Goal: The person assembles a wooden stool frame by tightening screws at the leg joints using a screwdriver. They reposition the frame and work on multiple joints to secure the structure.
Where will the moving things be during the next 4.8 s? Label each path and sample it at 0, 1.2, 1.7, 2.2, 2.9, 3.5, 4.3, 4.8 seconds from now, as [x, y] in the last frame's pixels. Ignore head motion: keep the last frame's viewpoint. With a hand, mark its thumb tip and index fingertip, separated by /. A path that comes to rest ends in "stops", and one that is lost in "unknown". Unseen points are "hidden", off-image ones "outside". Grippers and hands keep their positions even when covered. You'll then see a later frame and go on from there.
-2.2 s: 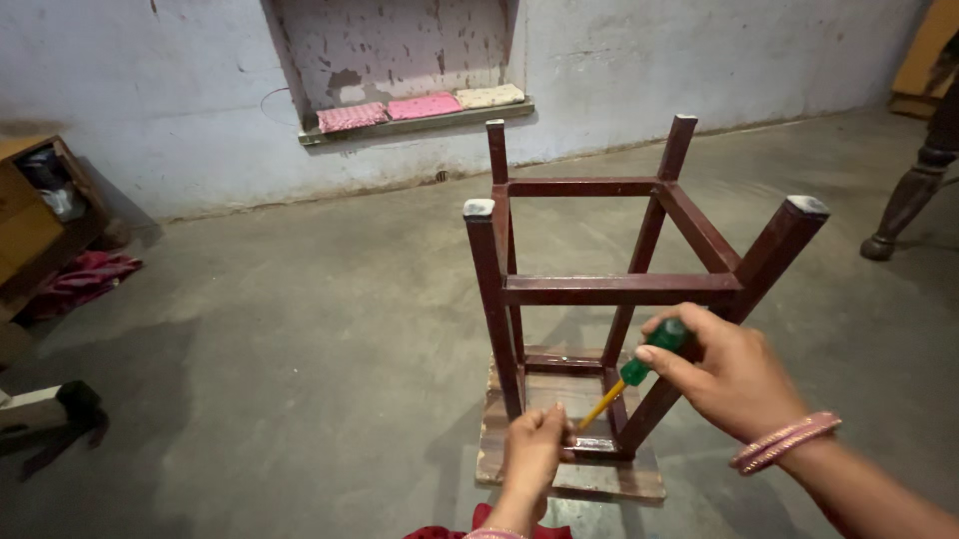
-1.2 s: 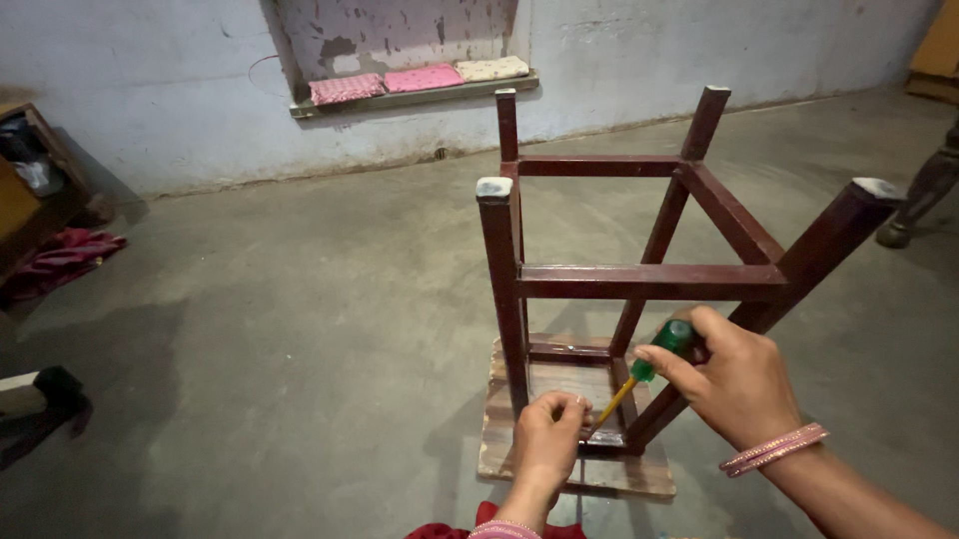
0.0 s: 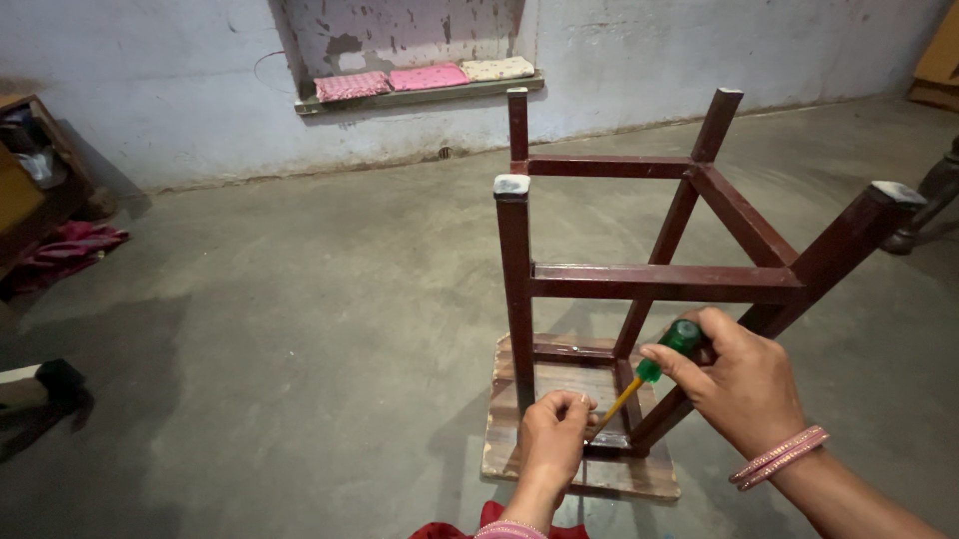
green screwdriver handle: [670, 347] [668, 345] [663, 349] [661, 348] [656, 373] [649, 376] [665, 459] [658, 448]
long yellow screwdriver shaft: [619, 403] [617, 403] [632, 387] [630, 389] [628, 399] [626, 409] [565, 450] [562, 445]
left hand: [583, 398]/[591, 409] [589, 401]/[590, 405] [634, 388]/[633, 367] [632, 383]/[634, 369] [635, 403]/[622, 389] [631, 404]/[617, 388] [613, 461]/[610, 450] [612, 451]/[607, 451]
right hand: [642, 348]/[681, 345] [641, 346]/[675, 336] [645, 349]/[671, 331] [638, 349]/[662, 330] [647, 398]/[639, 367] [633, 388]/[633, 343] [682, 479]/[675, 459] [663, 464]/[655, 440]

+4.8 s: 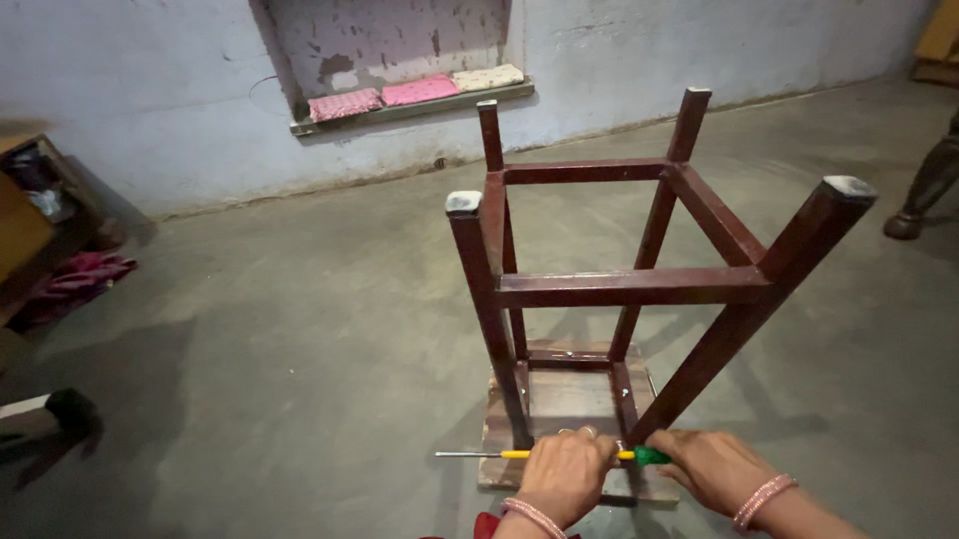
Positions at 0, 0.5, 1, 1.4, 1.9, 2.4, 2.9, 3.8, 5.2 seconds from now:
green screwdriver handle: [655, 455] [651, 444] [647, 452] [655, 463] [665, 452] [663, 461] [646, 451] [769, 441] [791, 429]
long yellow screwdriver shaft: [557, 455] [556, 446] [547, 451] [546, 456] [551, 441] [546, 446] [527, 440] [556, 445] [763, 446]
left hand: [607, 460]/[602, 460] [595, 454]/[596, 456] [592, 457]/[593, 458] [599, 463]/[591, 459] [607, 453]/[591, 447] [605, 464]/[581, 454] [587, 457]/[560, 448] [618, 448]/[590, 445] [701, 436]/[693, 420]
right hand: [661, 471]/[652, 446] [663, 460]/[651, 436] [663, 472]/[650, 452] [665, 483]/[655, 464] [659, 470]/[681, 451] [661, 482]/[681, 459] [645, 474]/[667, 449] [749, 449]/[778, 467] [786, 443]/[798, 453]

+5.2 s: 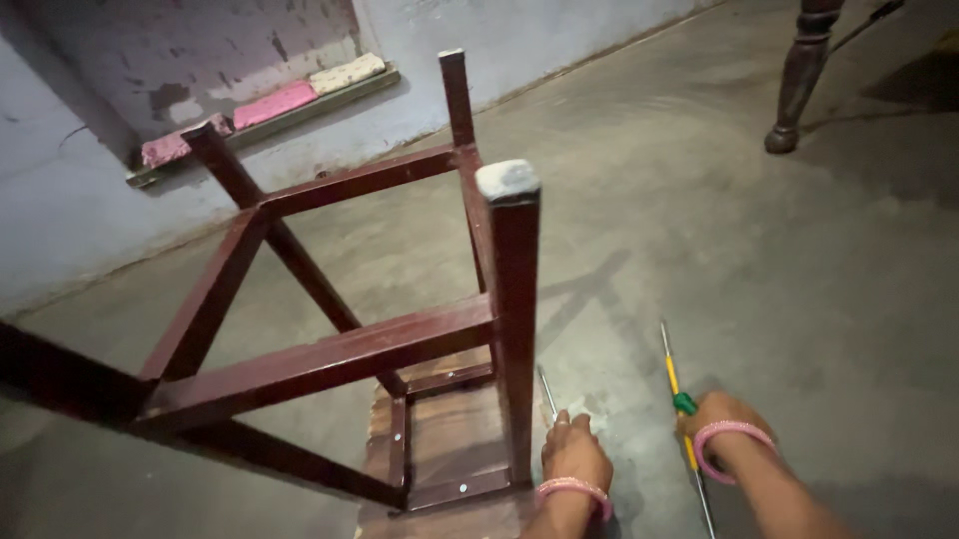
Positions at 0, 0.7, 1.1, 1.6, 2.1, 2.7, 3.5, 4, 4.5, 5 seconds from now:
green screwdriver handle: [686, 406] [682, 390] [682, 379] [670, 371] [658, 474] [633, 484] [595, 503] [591, 503] [586, 479] [573, 489]
short steel screwdriver bit: [548, 394] [569, 398] [553, 405] [620, 429] [576, 525] [585, 507] hidden hidden [511, 402] [503, 414]
left hand: [590, 443]/[585, 423] [598, 422]/[602, 419] [607, 426]/[604, 427] [626, 433]/[624, 420] outside/[563, 534] outside outside/[528, 527] [545, 526]/[536, 499] [474, 430]/[476, 400] [466, 389]/[473, 388]
right hand: [682, 424]/[698, 429] [667, 402]/[683, 393] [659, 386]/[673, 389] [672, 337]/[664, 370] [654, 431]/[641, 464] [638, 452]/[640, 483] [596, 469]/[616, 489] [575, 457]/[559, 472] [593, 444]/[557, 467] [574, 466]/[548, 480]

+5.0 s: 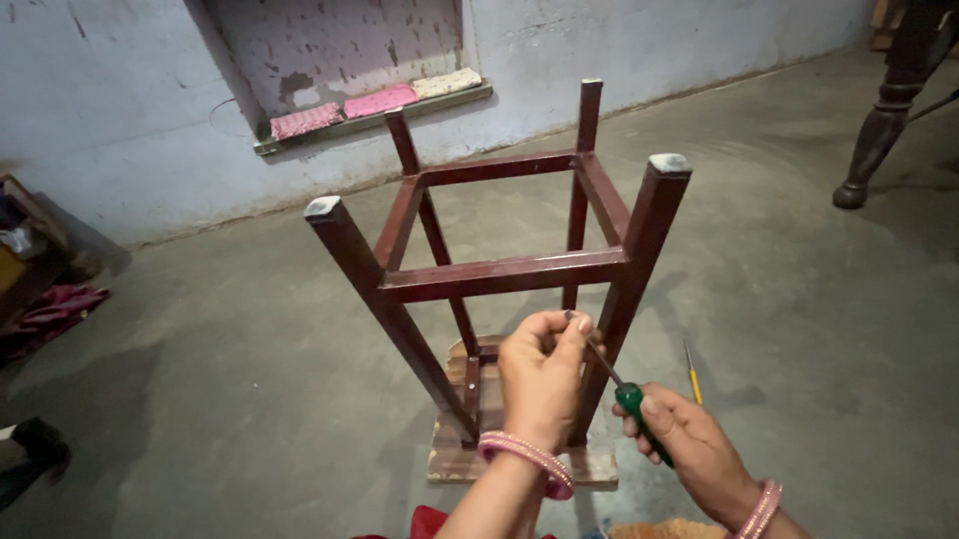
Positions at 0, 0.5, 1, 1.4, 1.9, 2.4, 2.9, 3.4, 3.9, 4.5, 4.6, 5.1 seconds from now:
green screwdriver handle: [643, 421] [620, 423] [598, 427] [610, 437] [544, 439] [565, 455] [565, 449] [578, 468] [587, 442] [576, 434] [572, 432] [556, 429]
short steel screwdriver bit: [596, 352] [577, 380] [549, 393] [570, 379] [580, 382] [590, 384] [584, 385] [553, 368] [544, 380] [543, 426] [537, 424] [529, 434]
left hand: [584, 318]/[585, 321] [553, 343]/[557, 347] [518, 359]/[524, 367] [552, 349]/[560, 357] [549, 426]/[548, 409] [570, 432]/[586, 431] [559, 426]/[581, 460] [557, 423]/[577, 418] [511, 403]/[524, 401] [423, 389]/[428, 388] [425, 389]/[430, 388] [439, 394]/[438, 376]
right hand: [648, 400]/[620, 414] [626, 411]/[609, 428] [609, 421]/[595, 433] [612, 416]/[593, 429] [607, 412]/[597, 403] [603, 364]/[593, 364] [592, 364]/[582, 365] [560, 394]/[556, 392] [583, 441]/[584, 433] [580, 447]/[570, 429] [570, 447]/[565, 426] [559, 441]/[550, 424]

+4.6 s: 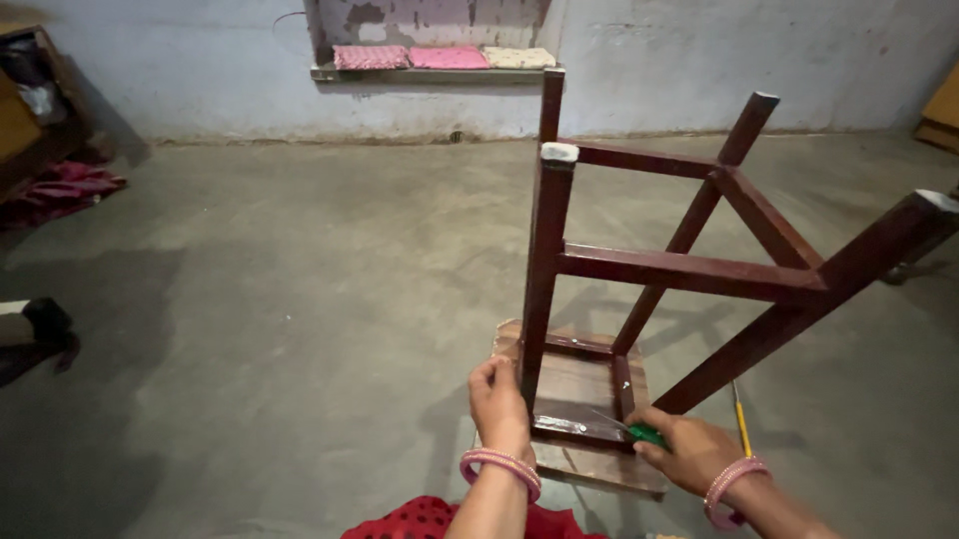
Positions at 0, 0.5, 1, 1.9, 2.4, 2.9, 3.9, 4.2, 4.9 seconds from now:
green screwdriver handle: [646, 434] [629, 428] [626, 423] [619, 413] hidden hidden [610, 389] [607, 391] [601, 396]
short steel screwdriver bit: [608, 419] [598, 427] [599, 426] [595, 422] [590, 421] [586, 422] hidden hidden hidden
left hand: [504, 360]/[503, 360] [517, 369]/[515, 350] [518, 368]/[518, 348] [525, 362]/[526, 337] [560, 332]/[550, 343] [557, 352]/[534, 345] [592, 416]/[593, 398] stops
right hand: [645, 449]/[636, 427] [634, 440]/[621, 422] [636, 432]/[618, 418] [628, 424]/[629, 408] [613, 414]/[630, 396] [617, 409]/[618, 406] [627, 405]/[614, 383] [615, 393]/[613, 387] [606, 389]/[602, 388]

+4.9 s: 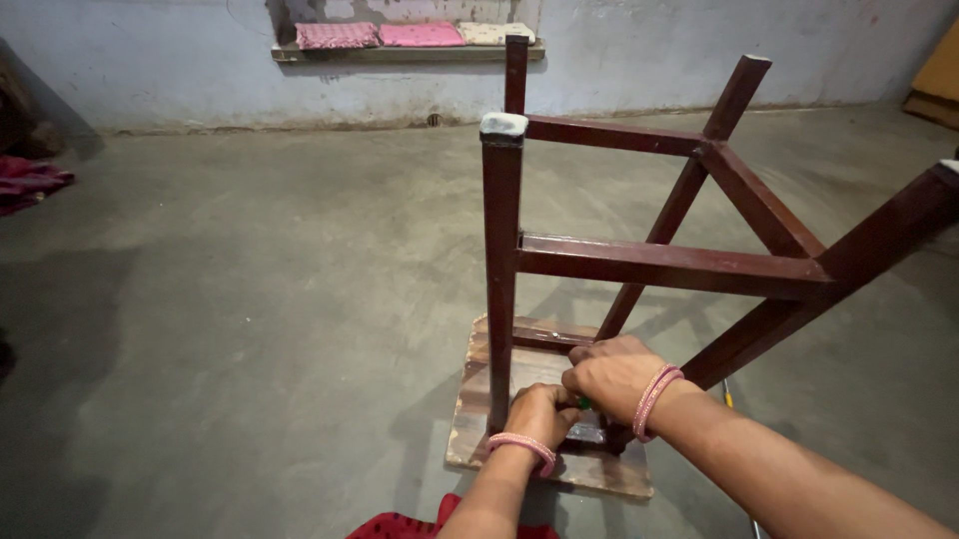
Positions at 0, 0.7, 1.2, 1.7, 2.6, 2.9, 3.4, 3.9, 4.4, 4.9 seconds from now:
green screwdriver handle: [583, 398] [592, 384] [586, 382] [592, 386] [585, 389] [596, 372] [595, 386] [590, 387] stops
left hand: [578, 415]/[576, 403] [578, 413]/[575, 402] [579, 407]/[576, 398] [564, 395]/[578, 373] [591, 403]/[583, 375] stops
right hand: [588, 391]/[584, 389] [588, 381]/[603, 350] [579, 368]/[600, 353] [600, 385]/[591, 362] [572, 379]/[617, 374] [582, 383]/[606, 356] [591, 373]/[604, 361] [592, 382]/[602, 365] [577, 375]/[608, 356] [569, 362]/[621, 373]

